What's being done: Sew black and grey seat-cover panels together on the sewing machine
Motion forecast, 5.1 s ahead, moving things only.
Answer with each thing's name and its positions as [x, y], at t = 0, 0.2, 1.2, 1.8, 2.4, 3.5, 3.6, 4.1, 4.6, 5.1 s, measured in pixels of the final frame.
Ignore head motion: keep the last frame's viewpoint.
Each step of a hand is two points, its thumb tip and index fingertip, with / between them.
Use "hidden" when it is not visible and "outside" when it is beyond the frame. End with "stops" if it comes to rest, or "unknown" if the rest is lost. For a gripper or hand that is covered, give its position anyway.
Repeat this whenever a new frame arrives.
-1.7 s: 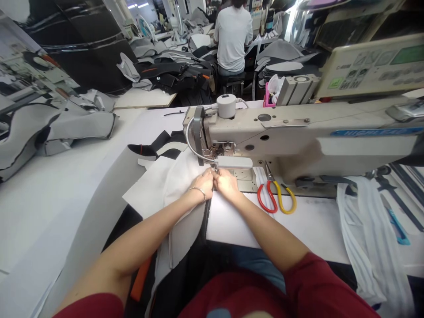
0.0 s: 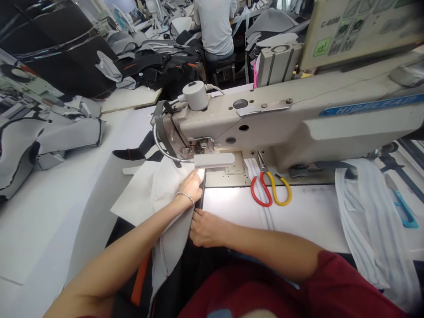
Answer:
black and grey seat-cover panels: [146, 221] [147, 218] [143, 227] [143, 221] [140, 229] [138, 233] [137, 235] [137, 236] [138, 233] [139, 230]
left hand: [197, 187]/[200, 181] [199, 182]/[200, 176] [194, 204]/[194, 210] [193, 215]/[194, 214] [192, 212]/[197, 213] [196, 214]/[195, 217] [194, 213]/[195, 216] [193, 210]/[196, 212] [193, 210]/[197, 211] [194, 210]/[198, 210]
right hand: [194, 232]/[195, 231] [196, 225]/[196, 225] [195, 233]/[195, 234] [196, 232]/[197, 236] [197, 231]/[199, 235] [193, 243]/[198, 245] [192, 244]/[196, 244] [200, 230]/[203, 218] [201, 228]/[196, 215] [200, 236]/[200, 223]

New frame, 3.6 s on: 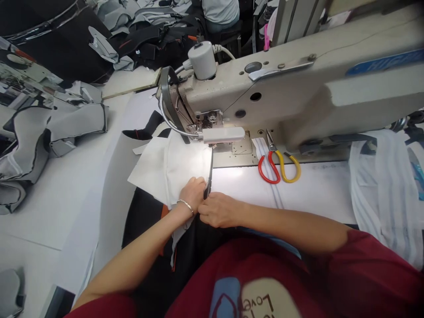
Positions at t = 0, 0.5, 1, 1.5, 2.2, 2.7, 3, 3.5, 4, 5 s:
black and grey seat-cover panels: [152, 208] [152, 209] [154, 207] [154, 204] [159, 195] [162, 185] [162, 183] [160, 184] [164, 178] [152, 180]
left hand: [203, 191]/[204, 194] [202, 188]/[205, 190] [202, 188]/[206, 189] [203, 188]/[207, 188] [206, 172]/[210, 175] [208, 156]/[208, 159] [210, 159]/[212, 160] [205, 166]/[211, 167] [208, 155]/[210, 158] [201, 166]/[199, 171]
right hand: [203, 216]/[207, 217] [210, 205]/[212, 196] [210, 204]/[205, 192] [210, 210]/[209, 200] [213, 194]/[211, 184] [214, 170]/[210, 168] [216, 165]/[214, 164] [213, 177]/[216, 182] [212, 164]/[215, 172] [197, 190]/[191, 194]

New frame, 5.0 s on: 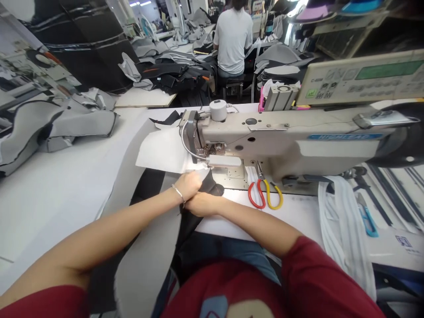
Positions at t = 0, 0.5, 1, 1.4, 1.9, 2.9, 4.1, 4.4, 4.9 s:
black and grey seat-cover panels: [152, 190] [156, 183] [158, 179] [160, 173] [154, 179] [159, 174] [155, 172] [152, 171] [150, 176]
left hand: [199, 184]/[196, 188] [194, 182]/[199, 186] [195, 182]/[200, 186] [201, 175]/[204, 178] [192, 179]/[200, 174] [197, 172]/[199, 175] [206, 178]/[207, 179] [207, 175]/[205, 177] [201, 169]/[201, 170]
right hand: [191, 205]/[185, 209] [210, 199]/[206, 193] [210, 191]/[205, 190] [207, 182]/[205, 182] [215, 179]/[210, 173] [212, 184]/[209, 176] [199, 192]/[199, 185] [198, 188]/[198, 183] [208, 176]/[207, 177]

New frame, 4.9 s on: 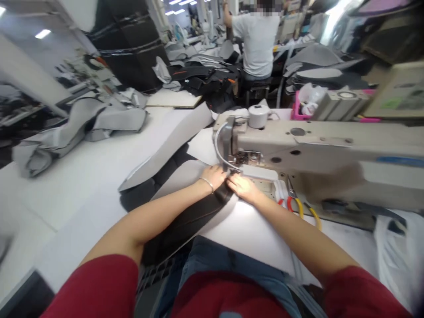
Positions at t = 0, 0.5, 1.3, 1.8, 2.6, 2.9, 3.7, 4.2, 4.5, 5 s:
black and grey seat-cover panels: [174, 177] [172, 172] [178, 168] stops
left hand: [224, 176]/[223, 177] [224, 176]/[226, 179] [226, 182]/[228, 183] [229, 186]/[228, 187] [228, 182]/[226, 183] [229, 180]/[227, 181] [223, 180]/[223, 178] [231, 178]/[227, 177] [231, 179]/[226, 178] [232, 182]/[227, 183]
right hand: [230, 185]/[228, 185] [226, 187]/[227, 186] [224, 195]/[222, 189] [224, 196]/[221, 189] [224, 202]/[222, 187] [221, 200]/[221, 186] [219, 201]/[219, 200] [220, 200]/[220, 203] [220, 200]/[219, 201] [219, 203]/[217, 201]

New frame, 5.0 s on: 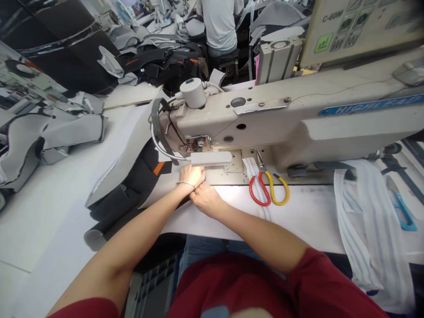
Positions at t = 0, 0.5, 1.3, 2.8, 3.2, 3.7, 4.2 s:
right hand: [194, 195]/[193, 193] [194, 195]/[193, 194] [195, 189]/[195, 189] [188, 196]/[187, 197] [189, 207]/[184, 201] [188, 207]/[183, 200] [193, 200]/[191, 198]

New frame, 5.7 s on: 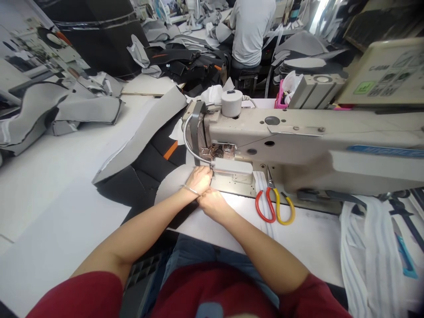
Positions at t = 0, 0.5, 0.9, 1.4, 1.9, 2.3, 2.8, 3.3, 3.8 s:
black and grey seat-cover panels: [151, 163] [151, 164] [151, 163] [153, 163] [154, 162] [154, 160] [155, 160] stops
left hand: [210, 177]/[211, 176] [210, 176]/[213, 173] [211, 176]/[212, 173] [210, 183]/[211, 181] [212, 178]/[211, 179] [211, 176]/[210, 179] [209, 180]/[207, 184] [202, 182]/[203, 182] [203, 184]/[208, 186]
right hand: [202, 200]/[200, 201] [202, 200]/[200, 201] [203, 199]/[201, 201] [203, 200]/[202, 201] [208, 194]/[208, 196] [200, 195]/[200, 196] [203, 200]/[202, 201] [195, 194]/[192, 192] [201, 198]/[201, 199]

